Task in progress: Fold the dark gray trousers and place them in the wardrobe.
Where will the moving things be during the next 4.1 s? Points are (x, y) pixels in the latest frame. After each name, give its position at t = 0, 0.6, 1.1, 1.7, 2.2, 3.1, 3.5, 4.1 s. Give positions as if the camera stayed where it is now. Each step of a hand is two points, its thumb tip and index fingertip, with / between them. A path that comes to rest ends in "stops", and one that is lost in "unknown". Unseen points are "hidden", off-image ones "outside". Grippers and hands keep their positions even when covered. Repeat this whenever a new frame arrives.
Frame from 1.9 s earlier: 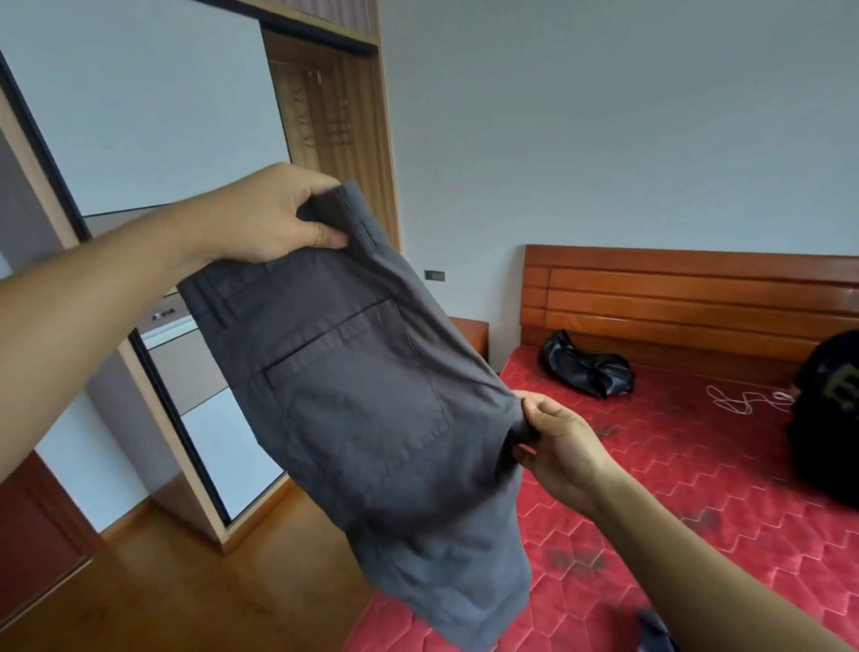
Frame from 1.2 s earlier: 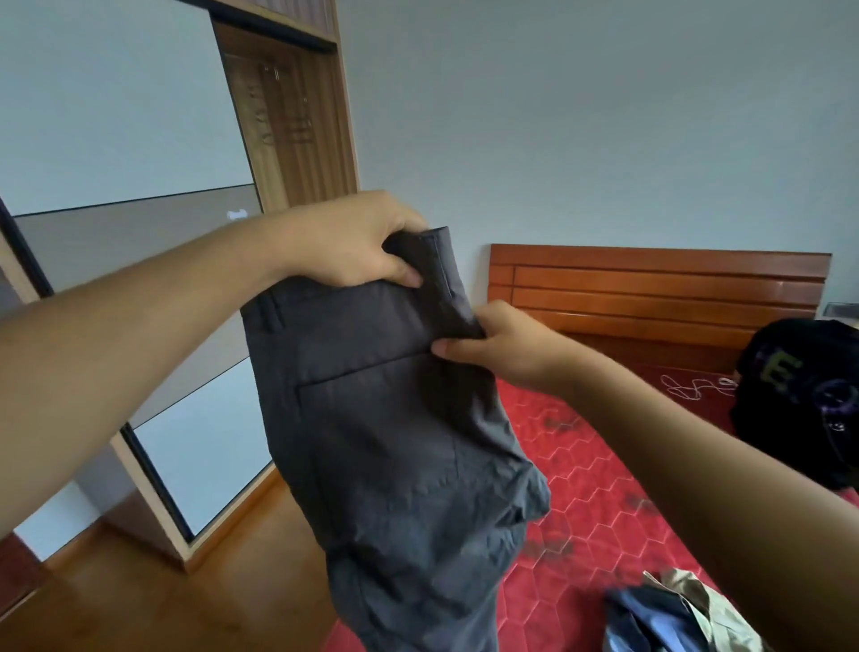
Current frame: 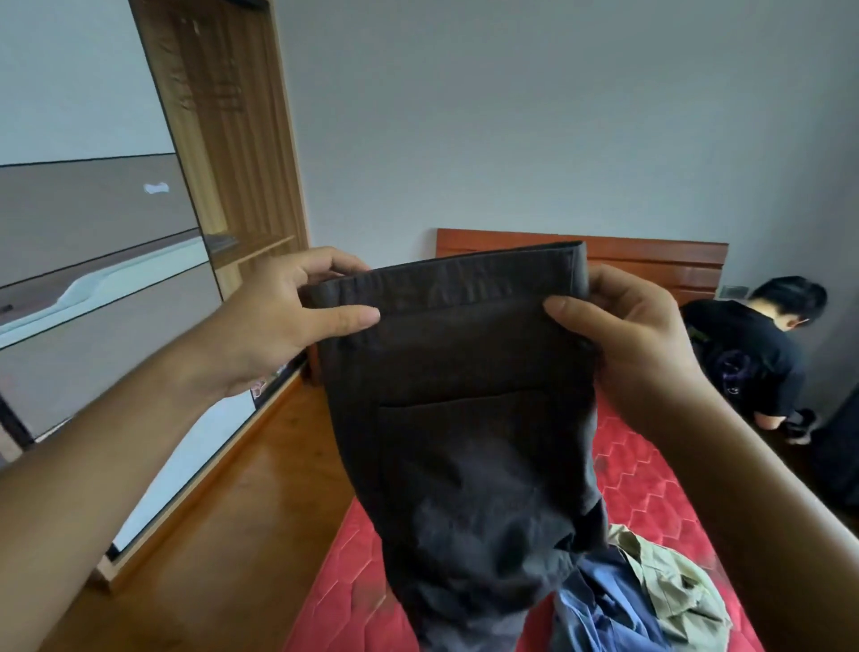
dark gray trousers: (463, 450) (547, 404) (485, 561) (467, 590) (469, 626) (467, 648) stops
left hand: (379, 308)/(381, 286) (450, 275)/(450, 252) (437, 483)/(437, 475) (438, 507)/(427, 489) outside outside outside outside
right hand: (542, 309)/(540, 291) (655, 304)/(638, 282) (532, 503)/(529, 491) (493, 520)/(496, 504) outside outside outside outside

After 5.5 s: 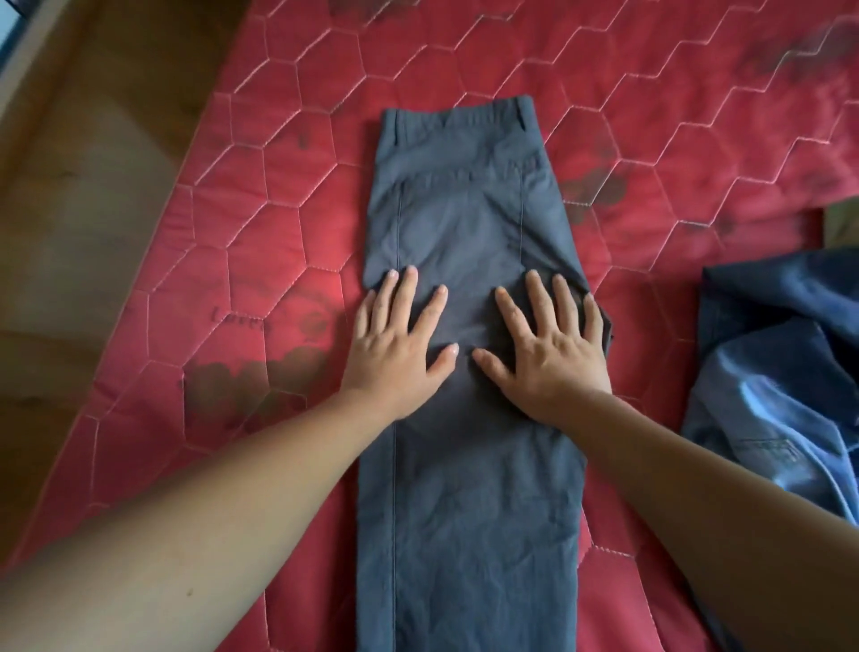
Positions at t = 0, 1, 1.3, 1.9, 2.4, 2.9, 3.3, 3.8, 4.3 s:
dark gray trousers: (470, 403) (470, 403) (470, 403) (470, 403) (470, 403) (470, 454) (474, 479) (473, 405) (467, 397)
left hand: (448, 345)/(436, 291) (430, 249)/(419, 204) (430, 422)/(423, 360) (429, 548)/(427, 478) outside outside outside outside outside
right hand: (478, 350)/(504, 291) (484, 242)/(506, 192) (469, 414)/(497, 349) (473, 557)/(499, 484) outside outside outside outside outside

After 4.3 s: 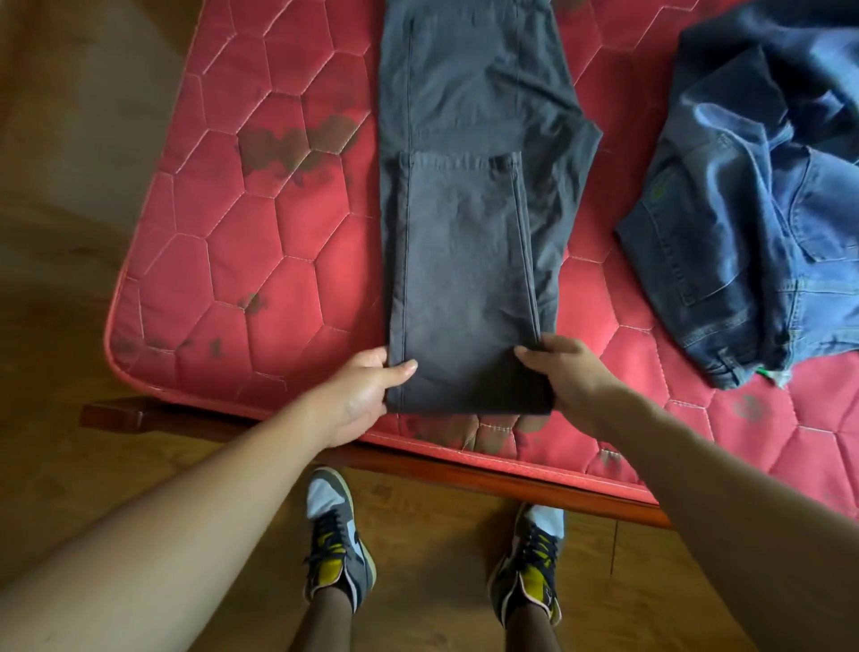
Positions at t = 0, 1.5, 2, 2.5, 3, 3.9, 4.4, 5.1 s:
dark gray trousers: (472, 215) (477, 243) (477, 216) (476, 207) (473, 208) (473, 208) (473, 208) (474, 177)
left hand: (416, 371)/(427, 357) (421, 216)/(423, 221) (398, 64)/(406, 77) (417, 337)/(420, 329) (402, 348)/(378, 311) (441, 218)/(427, 168) (434, 131)/(411, 80) (409, 19)/(399, 11)
right hand: (513, 355)/(507, 354) (504, 222)/(510, 233) (497, 56)/(492, 69) (517, 352)/(511, 347) (528, 389)/(550, 313) (503, 224)/(533, 168) (466, 121)/(490, 68) outside

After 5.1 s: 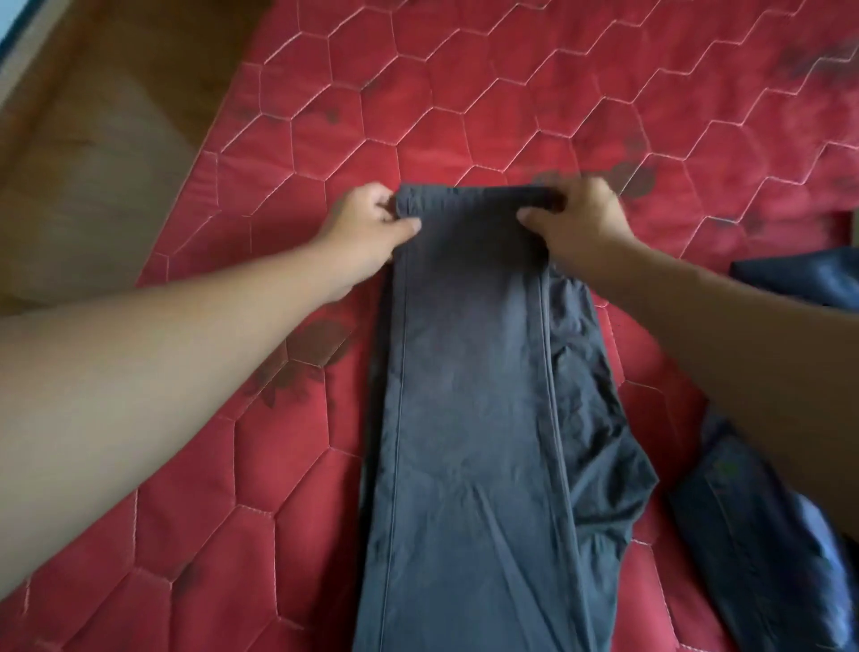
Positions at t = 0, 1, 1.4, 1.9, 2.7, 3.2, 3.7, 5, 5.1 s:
dark gray trousers: (490, 430) (491, 431) (491, 431) (491, 431) (494, 462) (490, 440) (487, 407) (472, 443) (464, 465)
left hand: (419, 225)/(408, 213) (434, 263)/(409, 213) (421, 526)/(409, 453) (422, 581)/(400, 494) (345, 650)/(379, 622) (353, 509)/(385, 497) (405, 461)/(405, 428) (394, 385)/(344, 335) (395, 370)/(354, 299)
right hand: (523, 210)/(533, 213) (486, 281)/(510, 231) (507, 561)/(516, 483) (543, 544)/(588, 471) outside/(576, 624) (560, 624)/(554, 555) (557, 504)/(538, 478) (559, 358)/(581, 321) (539, 365)/(549, 305)

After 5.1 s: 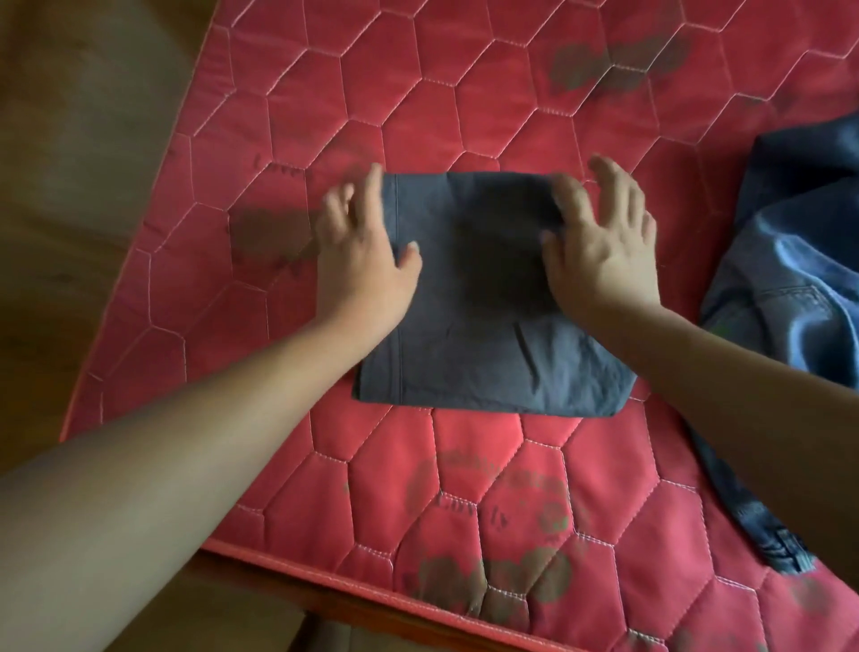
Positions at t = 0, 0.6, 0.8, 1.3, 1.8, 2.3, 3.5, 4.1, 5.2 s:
dark gray trousers: (483, 293) (483, 293) (483, 293) (483, 293) (471, 528) (612, 121) (512, 293) (512, 293) hidden
left hand: (414, 238)/(375, 166) (435, 352)/(414, 284) (437, 352)/(416, 284) (458, 244)/(442, 183) (418, 404)/(421, 383) (444, 227)/(475, 184) (484, 249)/(482, 187) (458, 303)/(445, 244) unknown
right hand: (551, 235)/(564, 175) (498, 336)/(530, 269) (503, 350)/(537, 283) (482, 249)/(515, 186) (533, 425)/(529, 392) (678, 203)/(681, 151) (518, 253)/(539, 196) (522, 323)/(557, 266) unknown

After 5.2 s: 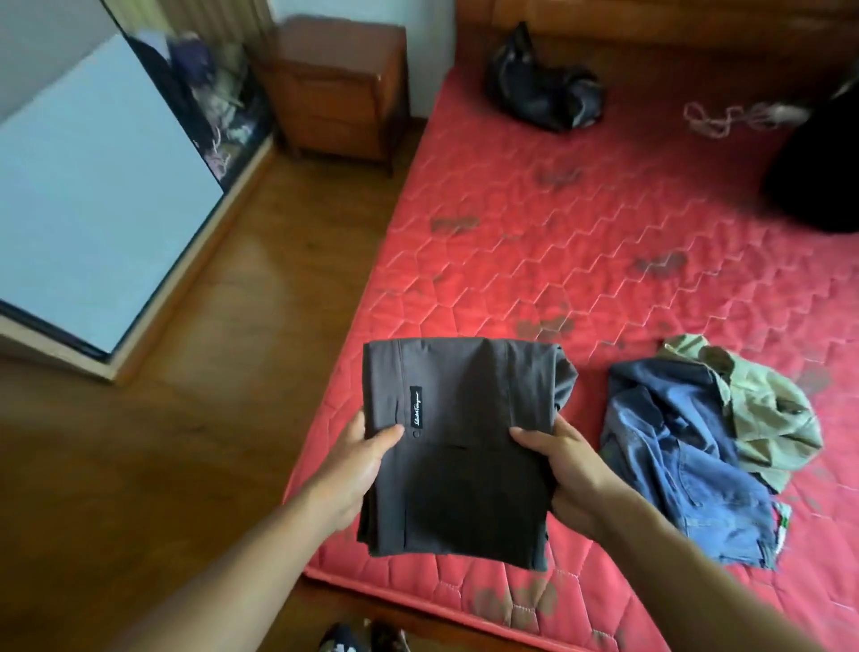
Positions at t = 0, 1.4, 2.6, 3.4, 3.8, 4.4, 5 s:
dark gray trousers: (460, 450) outside outside outside outside outside outside
left hand: (401, 434)/(401, 411) outside outside outside outside outside outside
right hand: (508, 440)/(504, 416) outside outside outside outside outside outside

